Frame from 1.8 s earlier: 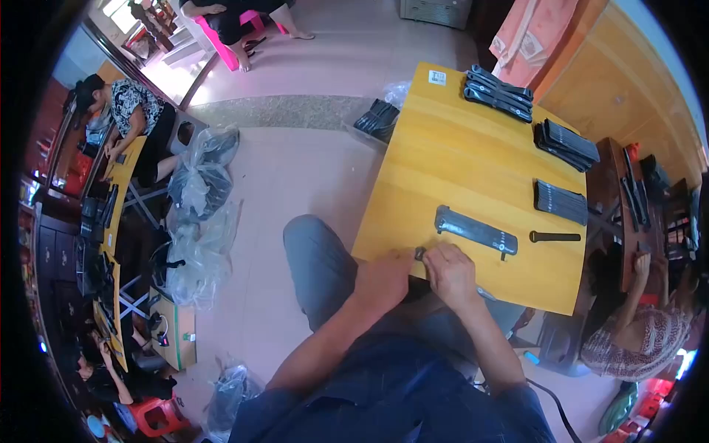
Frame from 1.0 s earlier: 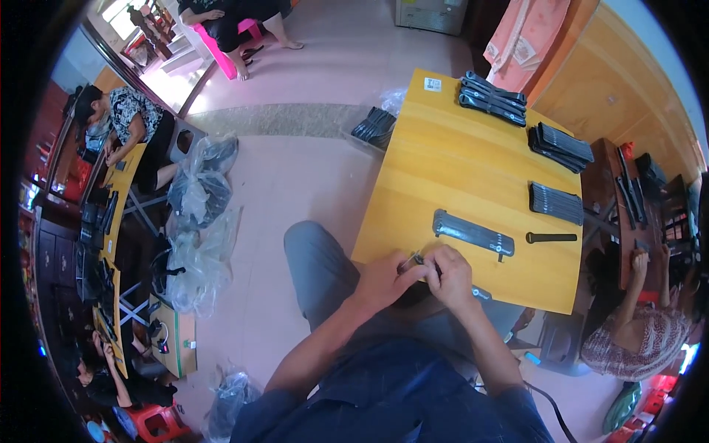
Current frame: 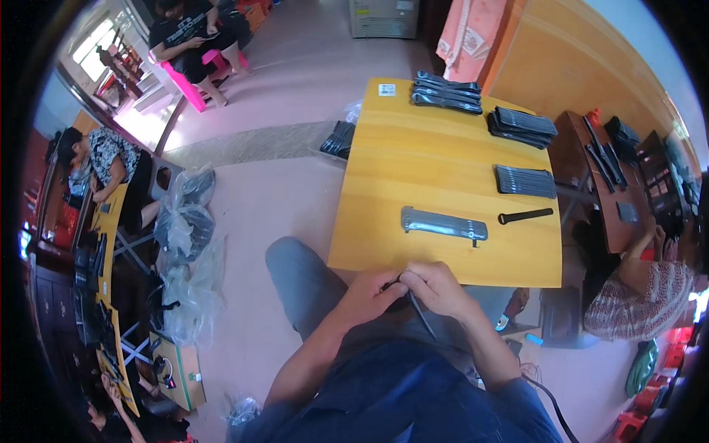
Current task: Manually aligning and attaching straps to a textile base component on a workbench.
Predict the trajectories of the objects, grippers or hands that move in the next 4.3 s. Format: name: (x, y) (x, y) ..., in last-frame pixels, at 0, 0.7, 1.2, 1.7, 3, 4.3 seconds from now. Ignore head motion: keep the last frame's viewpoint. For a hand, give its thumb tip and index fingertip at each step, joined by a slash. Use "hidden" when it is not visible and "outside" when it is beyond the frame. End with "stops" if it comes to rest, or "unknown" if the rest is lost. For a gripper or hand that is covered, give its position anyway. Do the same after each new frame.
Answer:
long gray strap strip: (417, 308) (402, 264) (376, 271) (387, 275) (406, 267) (403, 266)
black strap with loop end: hidden (530, 244) (526, 234) (523, 221) stops
small yellow-handled pick tool: hidden (358, 303) (334, 305) (340, 308) (386, 278) hidden
left hand: (406, 289)/(404, 285) (337, 264)/(345, 274) (324, 268)/(332, 278) (334, 268)/(342, 280) (384, 286)/(385, 276) (385, 280)/(384, 278)
right hand: (403, 277)/(405, 283) (574, 235)/(561, 244) (554, 248)/(564, 247) (520, 227)/(529, 220) (411, 267)/(410, 265) (409, 270)/(408, 263)

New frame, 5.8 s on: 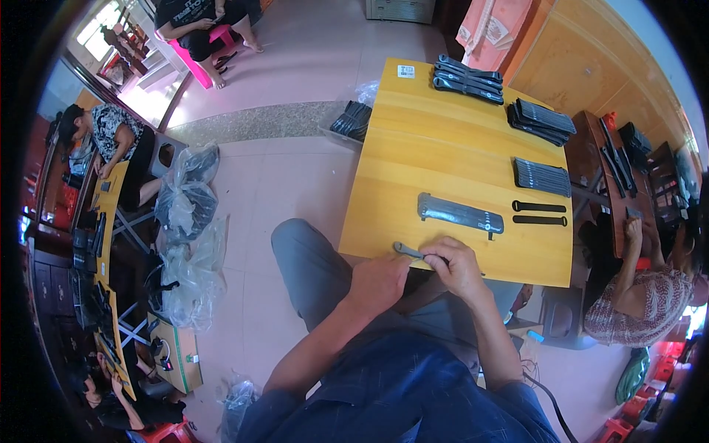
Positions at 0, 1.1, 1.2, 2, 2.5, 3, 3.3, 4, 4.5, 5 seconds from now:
long gray strap strip: hidden (412, 252) (412, 252) (413, 250) (411, 247) (414, 246) (408, 240) (406, 238) (396, 249) (381, 254)
left hand: (405, 268)/(407, 262) (403, 261)/(389, 242) (402, 260)/(388, 243) (397, 254)/(391, 246) (395, 250)/(391, 240) (398, 246)/(396, 236) (400, 250)/(394, 240) (396, 246)/(394, 238) (386, 261)/(380, 255) (375, 268)/(370, 273)

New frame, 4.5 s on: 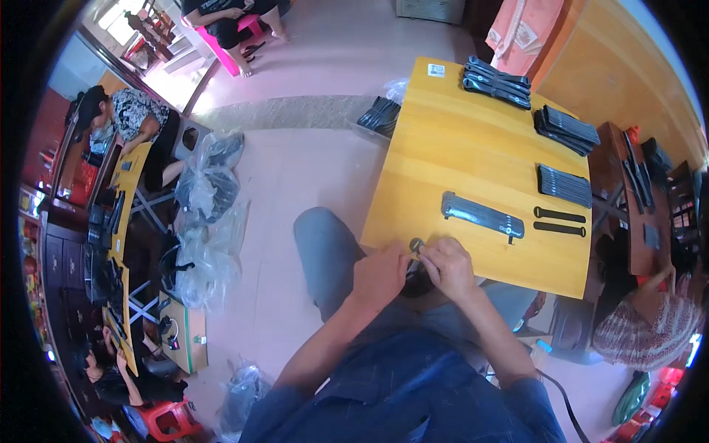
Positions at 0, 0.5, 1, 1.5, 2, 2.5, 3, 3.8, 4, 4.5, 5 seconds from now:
long gray strap strip: (417, 246) (401, 250) (402, 249) (404, 249) (406, 237) (405, 235) (405, 234) (415, 244) (420, 246) (419, 246) (417, 257)
left hand: (406, 258)/(400, 251) (394, 264)/(388, 268) (388, 263)/(376, 246) (391, 264)/(396, 245) (397, 255)/(394, 236) (394, 248)/(388, 246) (397, 242)/(389, 243) (416, 250)/(406, 255) (419, 253)/(410, 255) (420, 253)/(409, 258) (416, 260)/(410, 264)
right hand: (423, 257)/(424, 250) (410, 262)/(409, 254) (411, 262)/(410, 255) (413, 261)/(411, 255) (415, 247)/(416, 244) (413, 244)/(414, 241) (414, 238)/(417, 237) (424, 248)/(429, 250) (426, 251)/(431, 252) (428, 253)/(431, 251) (423, 262)/(426, 258)

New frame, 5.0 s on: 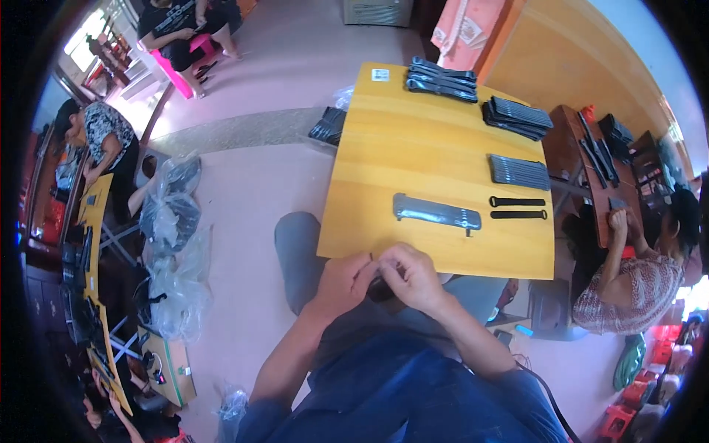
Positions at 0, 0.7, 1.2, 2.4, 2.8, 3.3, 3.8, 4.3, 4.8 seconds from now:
long gray strap strip: (374, 261) (407, 310) (391, 272) (417, 316) (422, 286) (433, 269) (418, 241) (414, 242) (412, 244)
left hand: (373, 265)/(368, 270) (389, 273)/(380, 282) (389, 277)/(382, 283) (399, 265)/(392, 271) (405, 276)/(397, 282) (415, 291)/(407, 283) (386, 263)/(389, 251) (390, 261)/(393, 250) (391, 260)/(395, 250)
right hand: (381, 266)/(383, 262) (396, 276)/(402, 278) (397, 283)/(400, 283) (400, 290)/(404, 281) (420, 269)/(418, 259) (432, 260)/(430, 248) (427, 252)/(425, 242) stops

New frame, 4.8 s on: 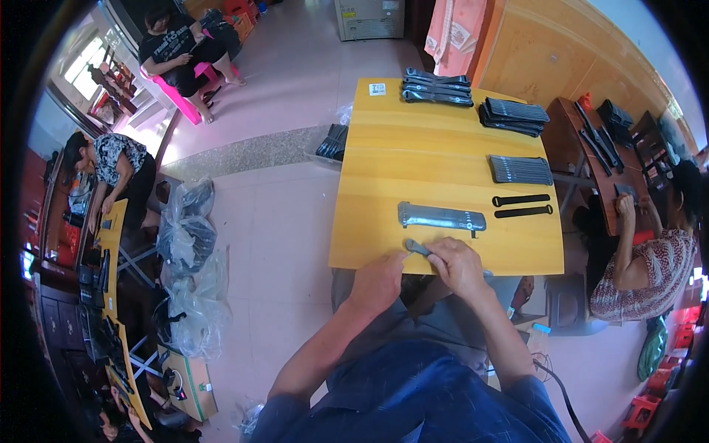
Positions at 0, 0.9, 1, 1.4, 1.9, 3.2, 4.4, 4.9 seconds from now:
long gray strap strip: (420, 249) (468, 264) (468, 271) (406, 247) (413, 262) (412, 261) (423, 276) (440, 301)
left hand: (400, 267)/(404, 256) (399, 266)/(401, 254) (398, 266)/(399, 253) (395, 264)/(390, 258) (403, 282)/(402, 263) (400, 276)/(404, 262) (428, 282)/(418, 292) (423, 277)/(415, 289)
right hand: (431, 257)/(428, 247) (413, 257)/(415, 252) (412, 255)/(415, 252) (411, 251)/(416, 250) (421, 267)/(423, 263) (416, 266)/(420, 263) (425, 281)/(427, 283) (431, 271)/(430, 277)

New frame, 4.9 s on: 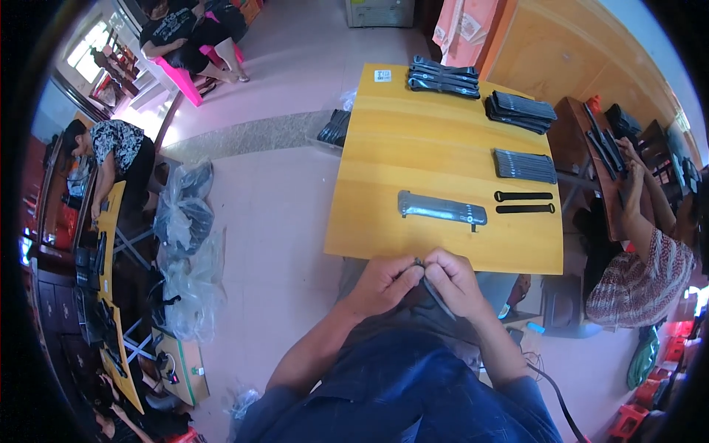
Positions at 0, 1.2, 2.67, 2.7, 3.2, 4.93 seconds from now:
long gray strap strip: (436, 295) (399, 249) (425, 272) (424, 271) (422, 276) (423, 278)
black strap with loop end: hidden (512, 240) (544, 227) stops
small yellow-handled pick tool: hidden (353, 286) (376, 296) stops
left hand: (420, 269)/(411, 280) (329, 243)/(341, 266) (379, 253)/(385, 270) (379, 253)/(385, 271) stops
right hand: (429, 263)/(427, 269) (566, 231)/(554, 236) (507, 237)/(505, 237) (505, 246)/(503, 244) unknown

